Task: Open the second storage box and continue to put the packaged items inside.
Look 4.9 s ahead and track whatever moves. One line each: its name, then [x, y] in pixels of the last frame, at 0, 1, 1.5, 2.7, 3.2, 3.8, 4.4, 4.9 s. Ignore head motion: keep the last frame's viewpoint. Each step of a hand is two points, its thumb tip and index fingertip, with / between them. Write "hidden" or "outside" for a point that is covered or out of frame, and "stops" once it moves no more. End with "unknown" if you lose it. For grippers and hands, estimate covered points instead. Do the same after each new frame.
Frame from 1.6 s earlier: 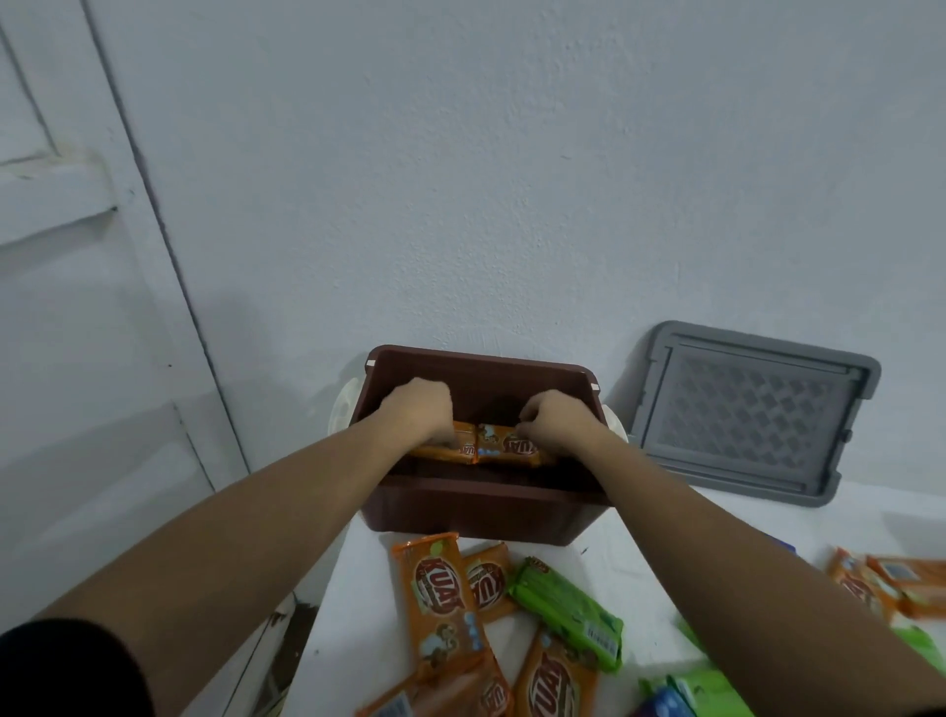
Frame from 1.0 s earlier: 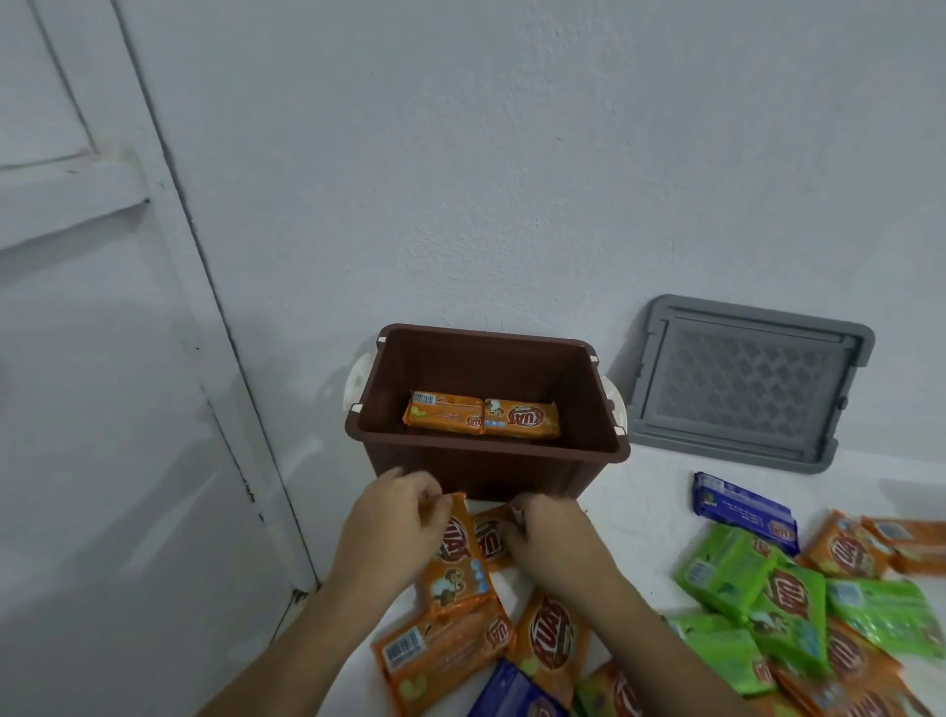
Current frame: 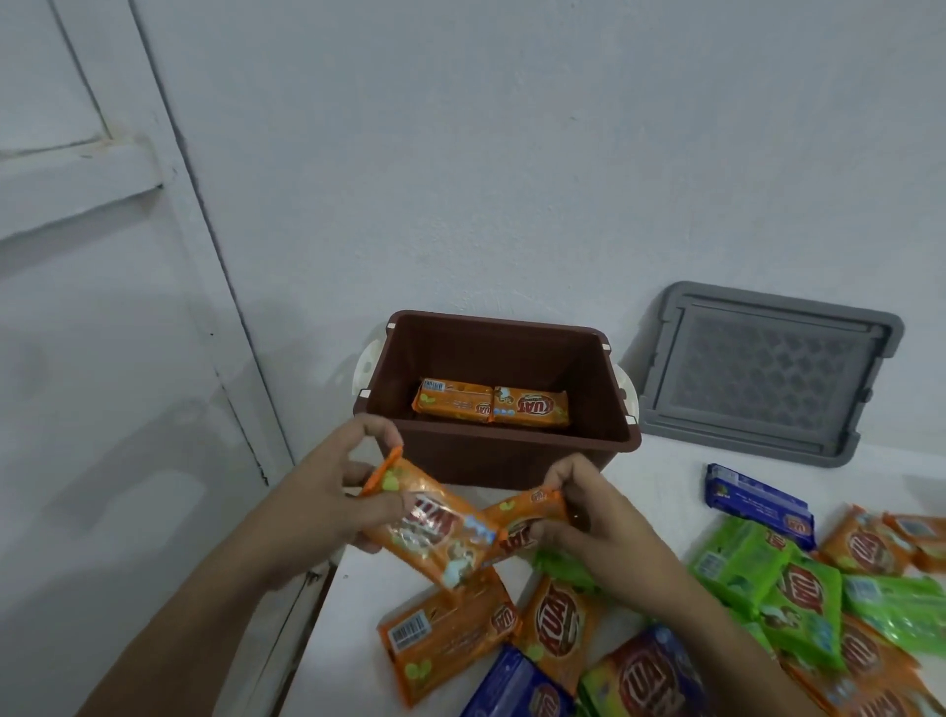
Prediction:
orange snack packet: [429, 520] [462, 383] [463, 392] stops
orange snack packet: [520, 522] [524, 384] [524, 394] [530, 406] stops
orange snack packet: [449, 631] [449, 631] [449, 631] [449, 634] [440, 632] [460, 421] [466, 375] [465, 382]
green snack packet: [563, 566] [563, 566] [563, 566] [587, 564] [594, 567] [597, 414] [528, 373] [523, 384]
left hand: [416, 495]/[404, 454] [457, 362]/[454, 354] [467, 400]/[453, 373] [509, 608]/[520, 561] [493, 608]/[481, 567] [444, 374]/[432, 354] [450, 338]/[455, 339] [473, 395]/[453, 368]
right hand: [532, 523]/[544, 498] [544, 361]/[539, 359] [522, 395]/[549, 370] [595, 544]/[636, 565] [595, 563]/[632, 534] [625, 382]/[640, 386] [543, 354]/[548, 344] [520, 389]/[554, 363]

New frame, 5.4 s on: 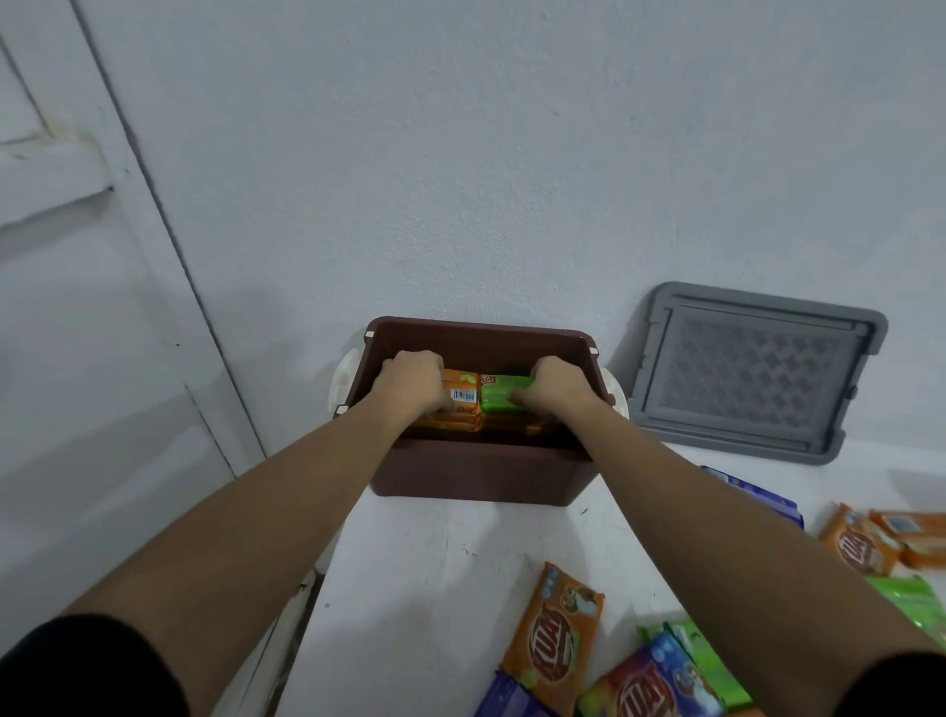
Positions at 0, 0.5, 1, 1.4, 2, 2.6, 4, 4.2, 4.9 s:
orange snack packet: [449, 390] [444, 410] [444, 410] [444, 410] [444, 410] [444, 410] [444, 410] hidden hidden
blue snack packet: [510, 699] [510, 699] outside outside [464, 542] [443, 365] [450, 381] [443, 385] [443, 385]
orange snack packet: [553, 637] [553, 637] [549, 633] [567, 628] [601, 506] [527, 372] [514, 384] [527, 389] [527, 389]
left hand: [459, 405]/[442, 380] [542, 529]/[532, 522] outside/[504, 676] outside/[522, 629] [457, 508]/[460, 460] [433, 341]/[432, 338] [462, 385]/[442, 354] [523, 377]/[522, 356] [727, 500]/[697, 496]
right hand: [510, 391]/[530, 383] [586, 436]/[593, 445] [556, 613]/[578, 594] [579, 609]/[603, 589] [641, 487]/[628, 481] [543, 355]/[544, 350] [519, 382]/[534, 370] [558, 383]/[561, 374] [877, 546]/[857, 539]

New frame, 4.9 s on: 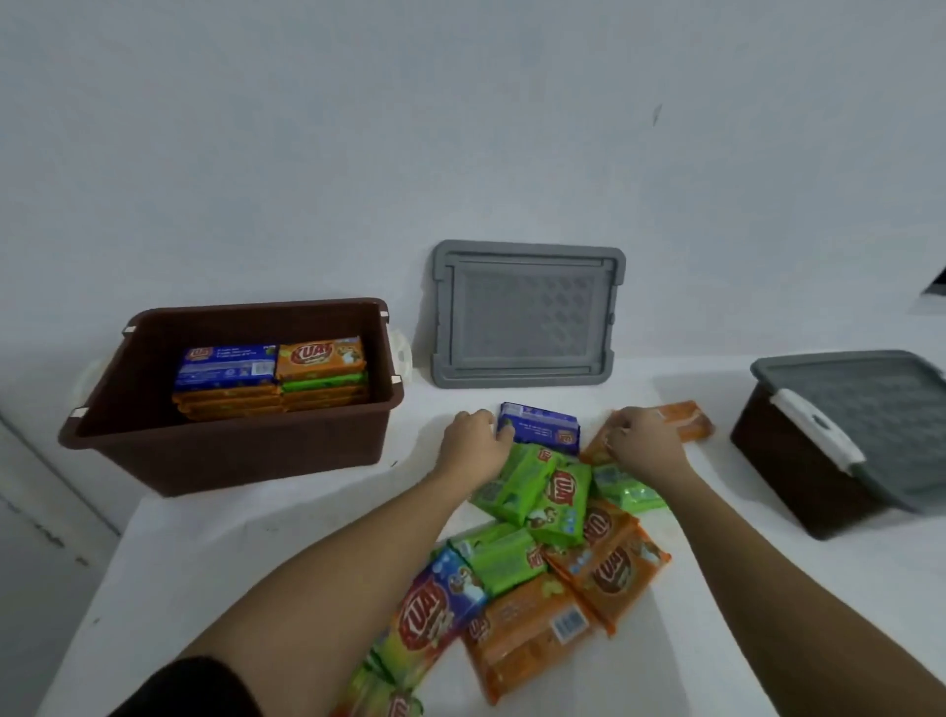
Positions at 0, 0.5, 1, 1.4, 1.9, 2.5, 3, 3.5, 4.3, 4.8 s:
brown storage box: [244, 402] [244, 402] [244, 402] [244, 402] [244, 402] [244, 402] [244, 402] [244, 402] [260, 401] [297, 436]
blue snack packet: [538, 429] [552, 428] [542, 420] [484, 379] [222, 316] [224, 353] [239, 361] [242, 360] [248, 398] [248, 398]
orange snack packet: [603, 444] [612, 438] [620, 440] [599, 396] [381, 304] [314, 344] [318, 350] [321, 351] [356, 381] [356, 381]
left hand: [510, 424]/[494, 427] [537, 427]/[511, 410] [539, 426]/[526, 402] [476, 370]/[459, 339] [204, 291]/[204, 282] [230, 344]/[211, 328] [239, 361]/[219, 327] [240, 367]/[231, 342] [192, 408]/[131, 374] [244, 460]/[170, 439]
right hand: [616, 434]/[607, 433] [605, 440]/[625, 419] [626, 435]/[620, 412] [607, 372]/[606, 359] [382, 297]/[385, 284] [304, 335]/[308, 316] [301, 351]/[320, 327] [298, 352]/[316, 329] [339, 388]/[367, 340] [409, 416]/[412, 361]

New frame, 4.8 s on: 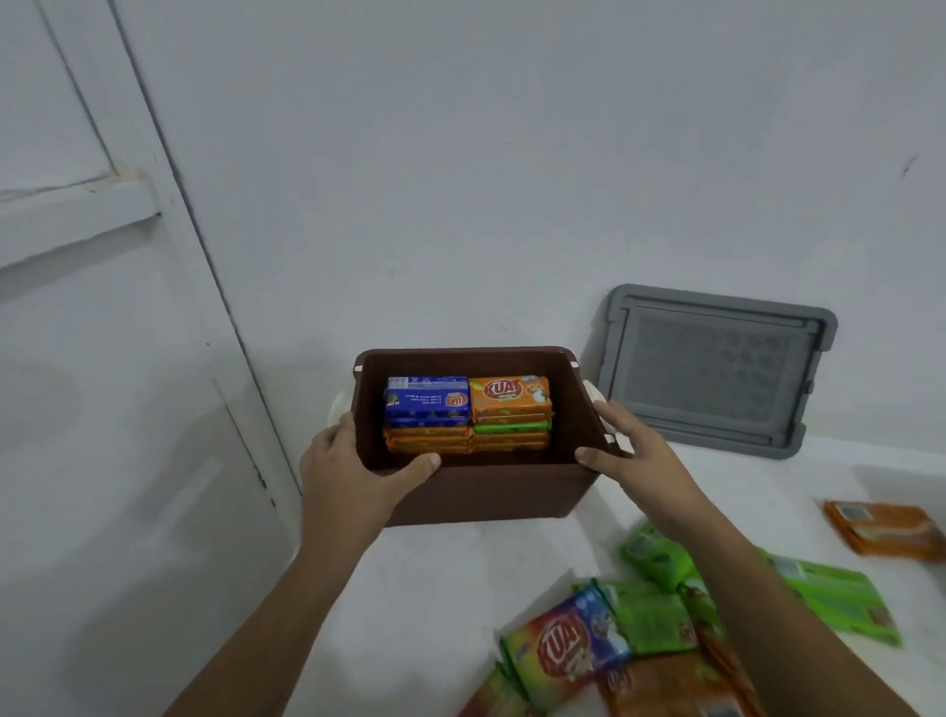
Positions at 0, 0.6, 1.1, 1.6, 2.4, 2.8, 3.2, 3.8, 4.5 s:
brown storage box: [470, 444] [493, 470] stops
rainbow snack packet: [565, 643] [565, 643] [576, 649] [591, 632] [488, 448] [478, 478] [474, 489] stops
green snack packet: [658, 553] [658, 553] [676, 548] [718, 553] [573, 441] [539, 471] [537, 481] [533, 483] [529, 486]
left hand: [439, 453]/[383, 424] [450, 550]/[363, 518] [581, 662]/[542, 610] [579, 618]/[561, 582] [481, 420]/[481, 417] [475, 495]/[479, 465] [453, 490]/[460, 486] [446, 488]/[441, 484] [462, 476]/[457, 456]
right hand: [575, 447]/[586, 396] [675, 480]/[663, 463] [673, 530]/[684, 502] [719, 542]/[721, 525] [578, 412]/[576, 402] [552, 441]/[540, 442] [547, 472]/[544, 472] [530, 473]/[523, 470] [533, 482]/[506, 469]

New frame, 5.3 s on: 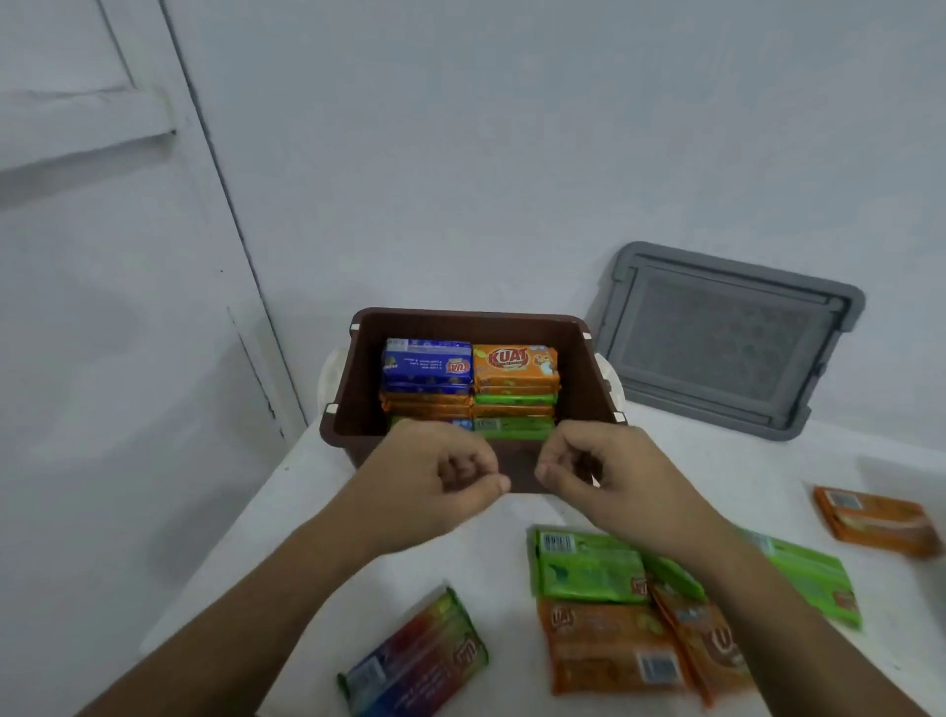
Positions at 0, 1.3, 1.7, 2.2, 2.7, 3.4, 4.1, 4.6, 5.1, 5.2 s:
rainbow snack packet: [415, 659] [432, 491] [436, 381] [441, 415] [440, 422] [460, 434] [460, 434] [460, 434] hidden hidden
green snack packet: [590, 566] [580, 472] [546, 385] [513, 417] [507, 424] [520, 423] [520, 423] [520, 423] hidden hidden
orange snack packet: [613, 645] [613, 645] [613, 645] [613, 645] [613, 645] [613, 645] [607, 648] [613, 649] [532, 455] [494, 408]
green snack packet: [676, 575] [676, 575] [676, 575] [676, 575] [676, 575] [676, 575] [690, 551] [702, 552] [700, 429] [657, 403]
left hand: [509, 477]/[495, 490] [431, 435]/[429, 417] [432, 345]/[426, 347] [440, 410]/[428, 395] [425, 421]/[415, 403] [492, 380]/[469, 380] [621, 683]/[609, 609] [615, 668]/[611, 617] [516, 449]/[500, 418] [478, 395]/[461, 369]
right hand: [536, 468]/[539, 479] [608, 440]/[610, 413] [552, 358]/[563, 354] [540, 401]/[534, 395] [515, 427]/[526, 411] [565, 375]/[558, 374] [689, 523]/[713, 522] [693, 529]/[710, 505] [704, 413]/[719, 401] [666, 386]/[685, 378]

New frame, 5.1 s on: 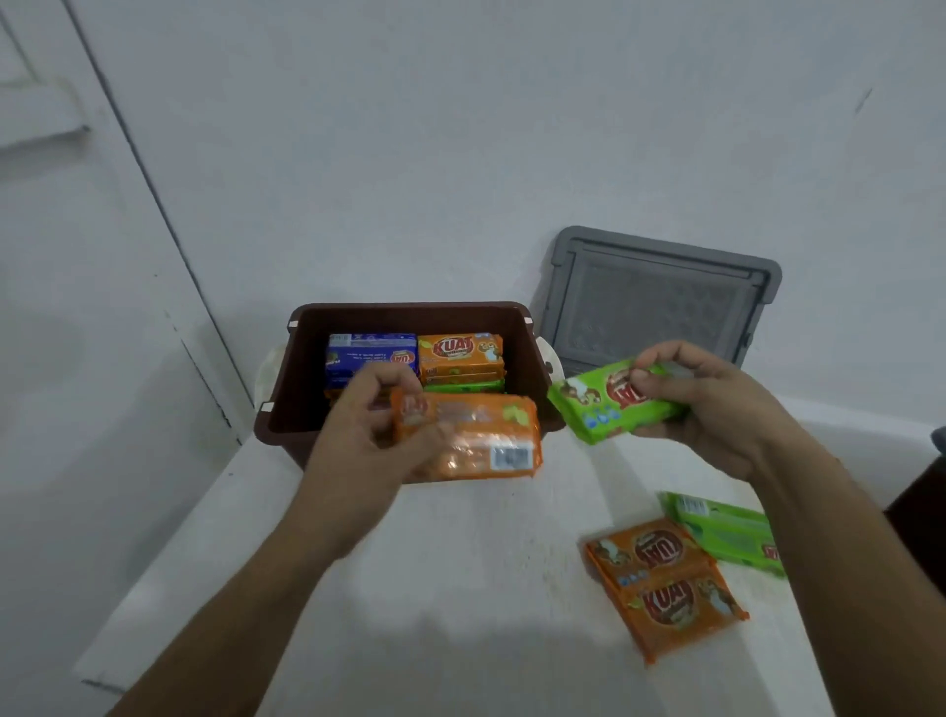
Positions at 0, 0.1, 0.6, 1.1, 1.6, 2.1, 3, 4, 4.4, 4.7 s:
orange snack packet: [467, 435] [426, 391] [382, 399] [385, 406] [384, 408] [384, 412] [384, 412] [384, 412] [384, 412] hidden
green snack packet: [619, 396] [577, 374] [453, 388] [454, 399] [458, 403] [469, 407] [469, 407] [469, 407] [469, 407] hidden
orange snack packet: [649, 550] [649, 550] hidden hidden hidden hidden [659, 550] [466, 371] [387, 386] [383, 395]
green snack packet: [724, 532] [724, 532] [724, 532] [724, 532] [724, 532] [724, 532] [736, 532] [632, 361] [476, 373] [449, 379]
left hand: [447, 429]/[425, 398] [407, 378]/[384, 353] [382, 379]/[384, 376] [381, 413]/[363, 375] [369, 410]/[359, 389] [399, 382]/[377, 376] [658, 562]/[615, 536] [436, 354]/[445, 350] [381, 374]/[368, 366] [385, 417]/[362, 385]
right hand: [628, 382]/[640, 369] [591, 359]/[607, 350] [463, 374]/[462, 358] [477, 382]/[492, 363] [473, 395]/[482, 385] [493, 364]/[490, 380] [733, 523]/[764, 542] [612, 344]/[619, 335] [477, 364]/[481, 352] [459, 377]/[471, 358]

